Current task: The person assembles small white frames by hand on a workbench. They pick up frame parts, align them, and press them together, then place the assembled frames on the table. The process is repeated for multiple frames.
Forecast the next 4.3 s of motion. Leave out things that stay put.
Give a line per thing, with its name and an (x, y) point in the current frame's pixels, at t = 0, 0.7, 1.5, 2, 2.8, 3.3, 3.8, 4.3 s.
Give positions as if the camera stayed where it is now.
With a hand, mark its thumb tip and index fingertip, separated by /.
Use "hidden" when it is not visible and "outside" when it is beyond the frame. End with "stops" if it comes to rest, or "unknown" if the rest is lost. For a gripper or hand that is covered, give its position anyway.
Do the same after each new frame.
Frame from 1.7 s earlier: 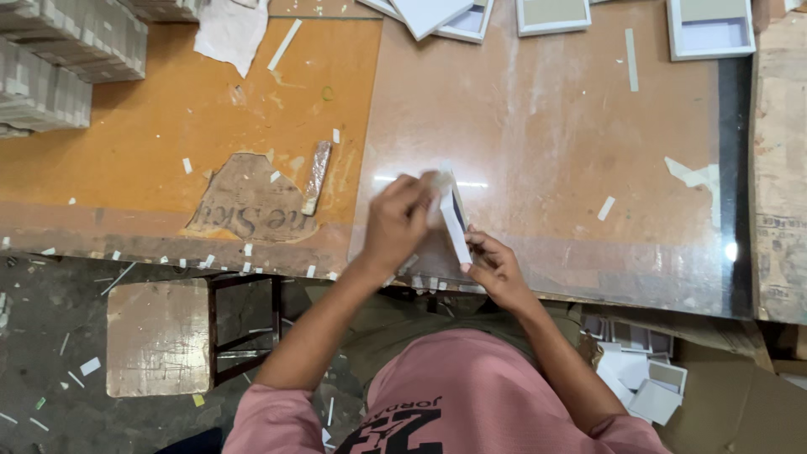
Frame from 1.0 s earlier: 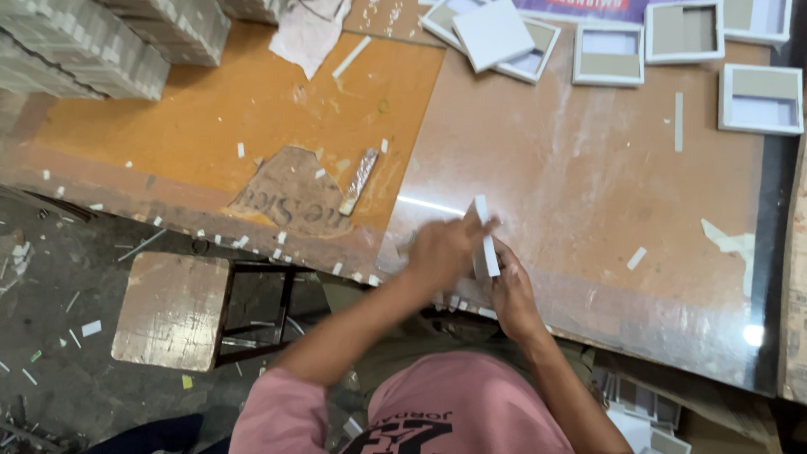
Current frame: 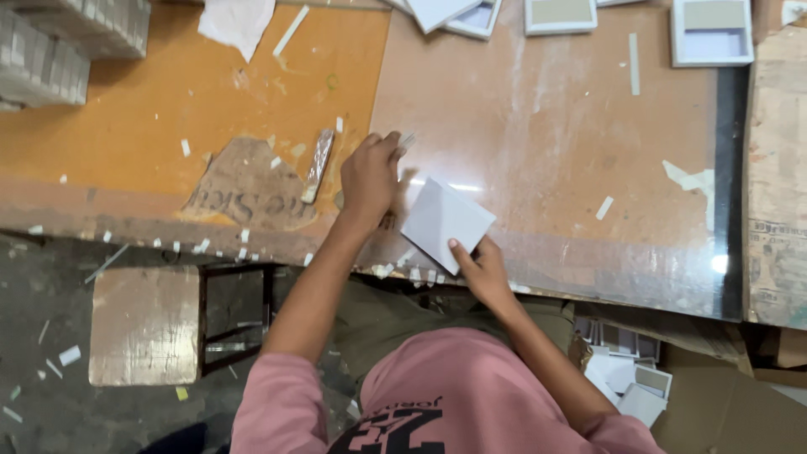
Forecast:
white shallow box frame: (448, 223) (456, 203) (519, 224) (684, 292) hidden hidden hidden hidden
white shallow box frame: (439, 9) (439, 9) (439, 9) (439, 9) (417, 136) (457, 223) (463, 217) (473, 220)
flat creasing stick: (402, 144) (461, 246) (398, 235) (392, 235) (379, 228) (444, 187) (445, 195) (474, 245)
left hand: (402, 158)/(403, 139) (453, 255)/(462, 240) (399, 242)/(407, 230) (383, 248)/(390, 229) (375, 238)/(374, 220) (438, 192)/(443, 182) (444, 207)/(440, 184) (465, 254)/(478, 234)
right hand: (453, 242)/(456, 235) (460, 250)/(503, 189) (513, 260)/(574, 209) (644, 285)/(713, 276) (429, 194)/(442, 122) (453, 266)/(492, 190) (459, 251)/(465, 198) (466, 261)/(492, 194)

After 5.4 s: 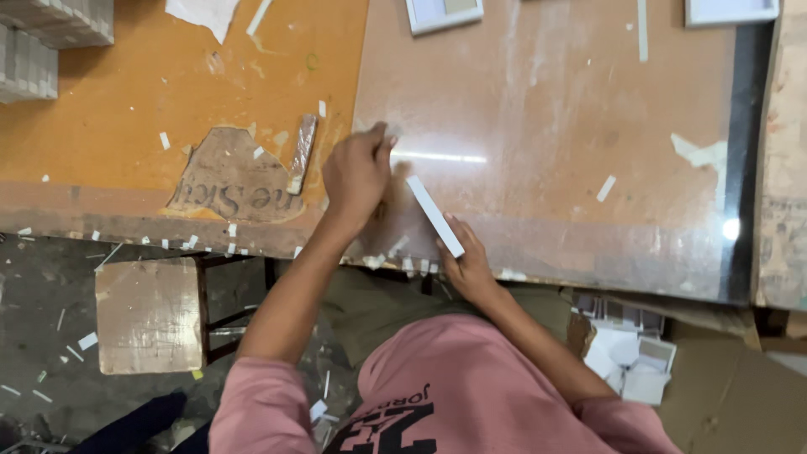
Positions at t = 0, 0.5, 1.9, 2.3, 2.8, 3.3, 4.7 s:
white shallow box frame: (435, 217) (434, 216) (432, 270) (453, 287) (416, 227) (444, 205) (461, 191)
flat creasing stick: (387, 134) (459, 245) (411, 223) (443, 247) (442, 248) (375, 149) (449, 240)
left hand: (405, 154)/(400, 142) (467, 268)/(461, 233) (422, 228)/(421, 222) (446, 256)/(446, 234) (443, 257)/(441, 233) (380, 163)/(378, 147) (442, 243)/(461, 235)
right hand: (446, 244)/(450, 216) (437, 264)/(439, 220) (428, 298)/(423, 245) (444, 270)/(447, 231) (423, 256)/(440, 211) (452, 229)/(493, 181) (452, 242)/(508, 187)

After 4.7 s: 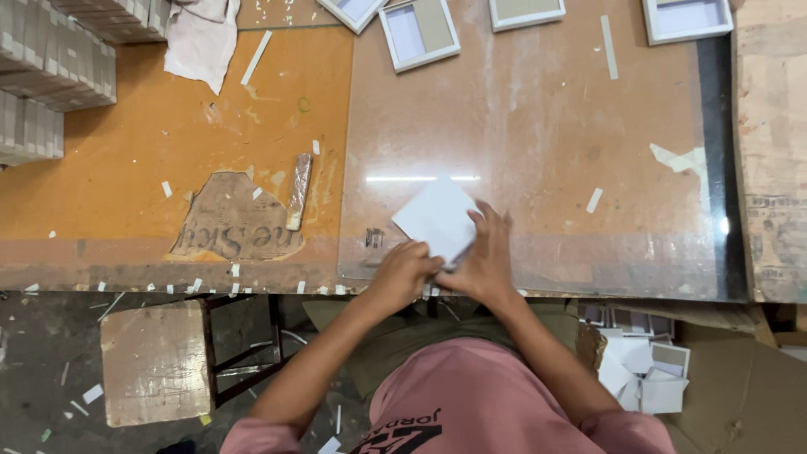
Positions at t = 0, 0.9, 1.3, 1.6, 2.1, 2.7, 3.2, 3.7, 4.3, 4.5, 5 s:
white shallow box frame: (420, 32) (406, 139) (425, 217) (428, 223) (430, 241) (419, 223) (407, 236) (398, 233) (414, 252) (405, 249) (419, 247)
flat creasing stick: (435, 267) (369, 244) (415, 193) (408, 212) (410, 238) (366, 216) (376, 218) (410, 279) (383, 273) (372, 305) (435, 275)
left hand: (428, 271)/(446, 261) (364, 250)/(360, 239) (404, 210)/(411, 194) (397, 229)/(414, 210) (407, 245)/(419, 229) (371, 221)/(366, 216) (392, 222)/(386, 215) (406, 298)/(415, 270) (387, 278)/(391, 262) (364, 313)/(371, 300) (429, 289)/(437, 267)
right hand: (438, 268)/(486, 211) (426, 191)/(428, 172) (434, 264)/(451, 252) (433, 267)/(451, 251) (437, 271)/(457, 253) (431, 255)/(423, 240) (440, 260)/(432, 253) (413, 286)/(418, 223) (422, 283)/(429, 242) (424, 256)/(425, 237) (451, 227)/(431, 232)

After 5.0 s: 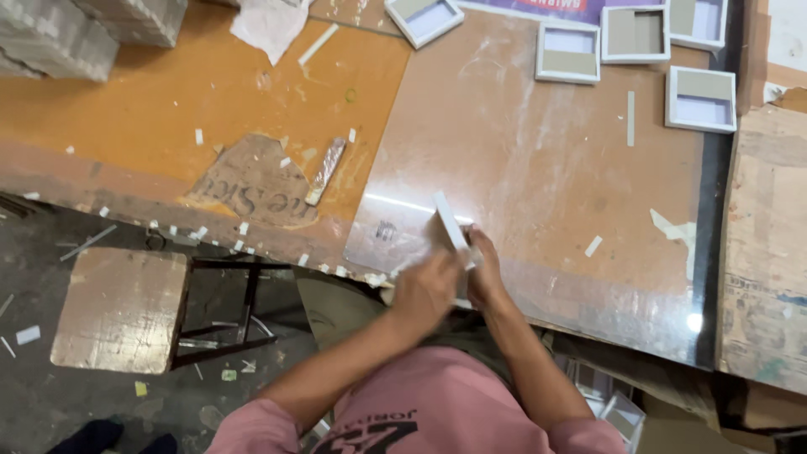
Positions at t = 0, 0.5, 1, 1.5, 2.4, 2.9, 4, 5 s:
white shallow box frame: (451, 231) (443, 235) (435, 248) (442, 222) (416, 245) (399, 251) (439, 251) (478, 231)
flat creasing stick: (462, 259) (454, 257) (430, 211) (446, 247) (428, 254) (362, 185) (368, 173) (477, 204)
left hand: (451, 271)/(466, 252) (439, 269)/(457, 246) (431, 210)/(433, 201) (435, 261)/(447, 239) (437, 262)/(440, 241) (374, 194)/(370, 183) (370, 187)/(364, 160) (465, 218)/(475, 204)
right hand: (476, 226)/(454, 227) (439, 278)/(441, 235) (442, 284)/(430, 236) (434, 270)/(431, 255) (421, 281)/(424, 251) (406, 285)/(407, 276) (436, 273)/(440, 250) (459, 270)/(505, 203)

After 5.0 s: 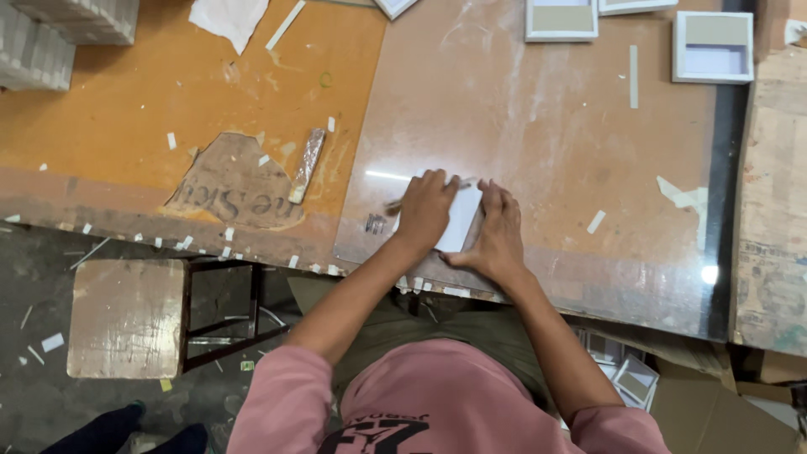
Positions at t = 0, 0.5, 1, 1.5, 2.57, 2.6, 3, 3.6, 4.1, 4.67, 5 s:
white shallow box frame: (456, 218) (480, 223) (570, 371) hidden hidden hidden hidden hidden hidden hidden hidden
white shallow box frame: (561, 16) (561, 16) (561, 16) (516, 63) (455, 239) (454, 243) (442, 243) (411, 225) (407, 219) (420, 224) (428, 217)
flat creasing stick: (456, 185) (381, 262) (378, 245) (376, 241) (395, 292) (389, 291) (440, 247) (426, 250) (387, 193) (379, 168) (427, 235)
left hand: (445, 202)/(455, 186) (369, 269)/(383, 255) (360, 257)/(372, 237) (365, 255)/(369, 233) (391, 302)/(397, 287) (385, 297)/(390, 284) (416, 269)/(443, 239) (408, 265)/(420, 239) (389, 207)/(391, 187) (383, 185)/(385, 171) (421, 245)/(422, 223)
right hand: (445, 256)/(487, 181) (483, 270)/(508, 222) (594, 206)/(639, 167) (483, 88)/(497, 80) (423, 253)/(424, 233) (421, 256)/(422, 237) (448, 213)/(430, 218) (422, 255)/(422, 250) (420, 260)/(417, 246) (426, 256)/(422, 242) (425, 260)/(426, 242)

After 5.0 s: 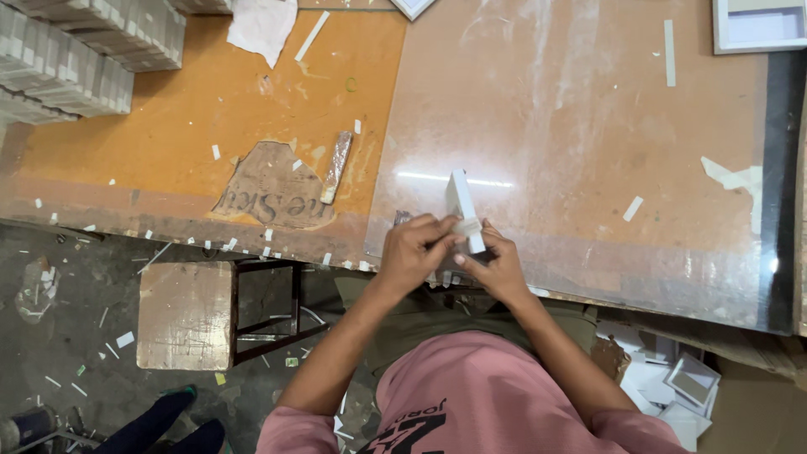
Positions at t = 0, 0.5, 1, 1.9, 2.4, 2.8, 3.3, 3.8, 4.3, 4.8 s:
white shallow box frame: (464, 212) (453, 221) (467, 210) (478, 208) (600, 314) hidden hidden hidden hidden hidden
white shallow box frame: (412, 6) (412, 6) (412, 6) (412, 6) (412, 6) (412, 6) (451, 104) (496, 212) (508, 205) (492, 217)
flat creasing stick: (463, 228) (476, 240) (431, 183) (472, 189) (427, 254) (420, 238) (419, 231) (399, 229) (413, 207) (446, 247)
left hand: (457, 238)/(458, 217) (468, 248)/(466, 229) (424, 193)/(423, 181) (469, 201)/(477, 191) (423, 259)/(429, 249) (412, 252)/(415, 234) (412, 240)/(412, 227) (454, 229)/(466, 217) (465, 209)/(481, 198) (438, 256)/(441, 242)
right hand: (462, 257)/(462, 239) (463, 252)/(463, 242) (469, 254)/(535, 194) (470, 257)/(519, 196) (586, 360)/(637, 311) (474, 149)/(492, 99) (439, 153)/(452, 138) (474, 252)/(485, 236) (476, 244)/(490, 232) (472, 247)/(479, 234)

